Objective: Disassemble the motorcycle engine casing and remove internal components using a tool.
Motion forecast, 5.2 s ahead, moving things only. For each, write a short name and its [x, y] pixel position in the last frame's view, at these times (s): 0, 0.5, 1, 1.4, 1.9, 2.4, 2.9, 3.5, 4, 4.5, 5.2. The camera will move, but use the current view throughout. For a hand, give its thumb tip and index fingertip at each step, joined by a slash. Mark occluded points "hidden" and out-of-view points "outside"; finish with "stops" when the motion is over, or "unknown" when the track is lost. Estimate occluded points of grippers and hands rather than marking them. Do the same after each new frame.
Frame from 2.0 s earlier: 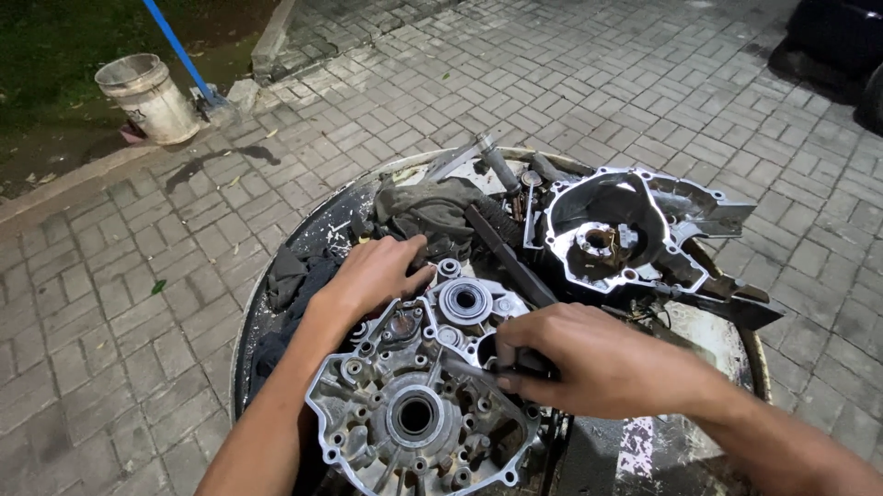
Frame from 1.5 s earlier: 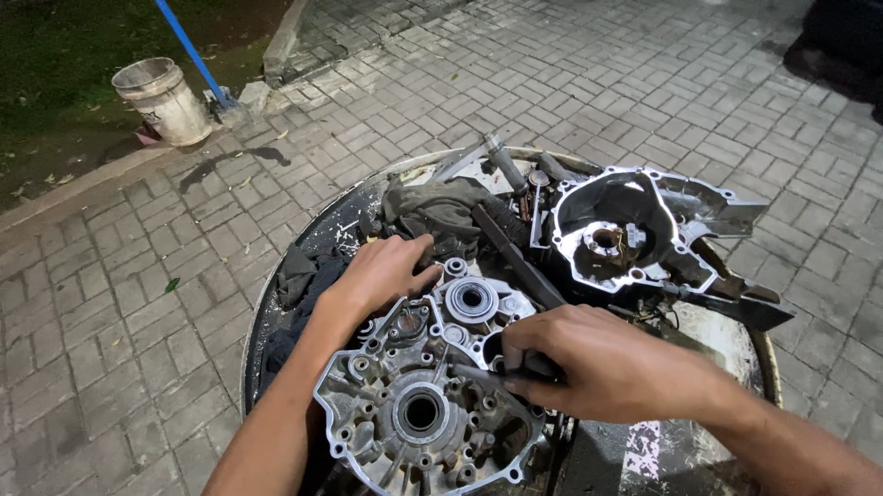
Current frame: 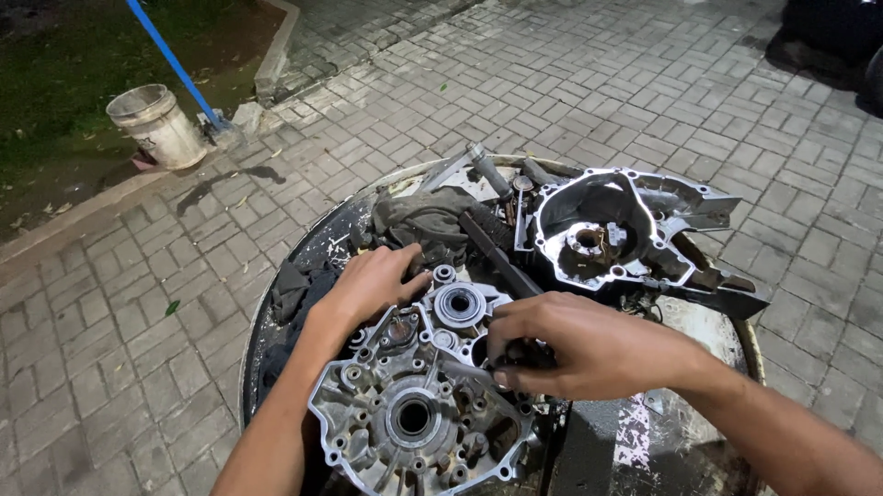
right hand: [499, 384]/[496, 376] [501, 389]/[483, 372] [495, 392]/[530, 386] [497, 387]/[521, 385] [494, 390]/[518, 393] [493, 390]/[510, 396] [491, 388]/[516, 386] [490, 391]/[511, 390] [488, 389]/[511, 394] [491, 393]/[523, 395] [493, 395]/[513, 398]

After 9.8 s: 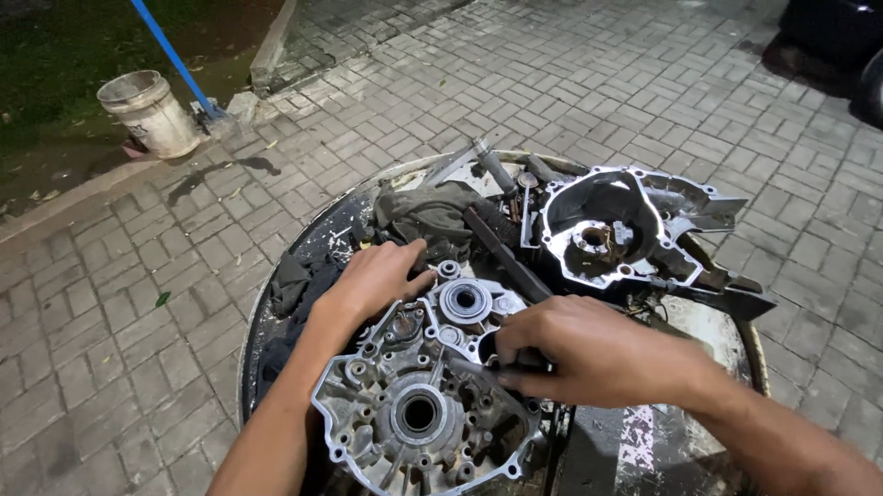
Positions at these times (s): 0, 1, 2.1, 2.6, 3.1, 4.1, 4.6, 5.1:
right hand: [499, 385]/[525, 381] [501, 383]/[537, 384] [497, 385]/[535, 388] [497, 383]/[534, 388] [501, 389]/[527, 398] [501, 386]/[517, 389] [508, 388]/[504, 377] [513, 397]/[508, 386]

